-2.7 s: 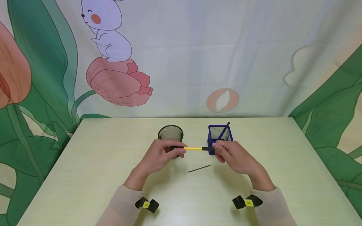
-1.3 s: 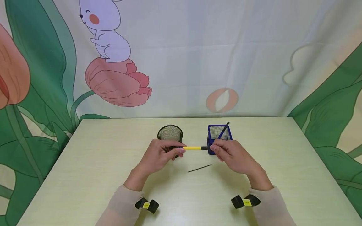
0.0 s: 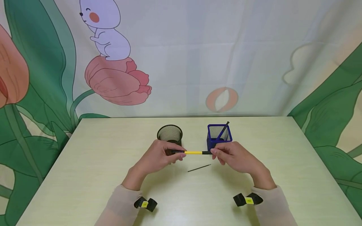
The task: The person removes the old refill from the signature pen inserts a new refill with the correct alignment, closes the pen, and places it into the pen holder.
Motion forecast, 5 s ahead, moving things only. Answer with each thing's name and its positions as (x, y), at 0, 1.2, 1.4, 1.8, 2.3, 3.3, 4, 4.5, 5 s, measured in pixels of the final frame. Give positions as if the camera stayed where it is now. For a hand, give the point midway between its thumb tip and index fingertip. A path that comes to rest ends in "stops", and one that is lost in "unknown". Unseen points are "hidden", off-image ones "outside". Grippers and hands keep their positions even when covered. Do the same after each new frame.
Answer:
yellow and black pen: (195, 153) (197, 146) (196, 145) (195, 143) (198, 141) (204, 138) (210, 134) (215, 129) (218, 124)
left hand: (181, 150) (178, 144) (176, 143) (178, 139) (184, 132) (198, 133) (203, 132) (208, 127) (211, 121)
right hand: (205, 151) (208, 144) (205, 143) (201, 143) (199, 144) (197, 142) (204, 134) (208, 121) (210, 117)

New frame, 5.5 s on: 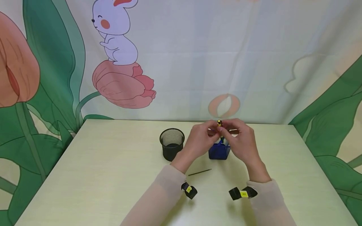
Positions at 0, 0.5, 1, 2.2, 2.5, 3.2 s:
yellow and black pen: (220, 133) (221, 137) (221, 140) (220, 141) (220, 141) (216, 142)
left hand: (213, 129) (212, 133) (212, 134) (211, 137) (211, 137) (211, 131)

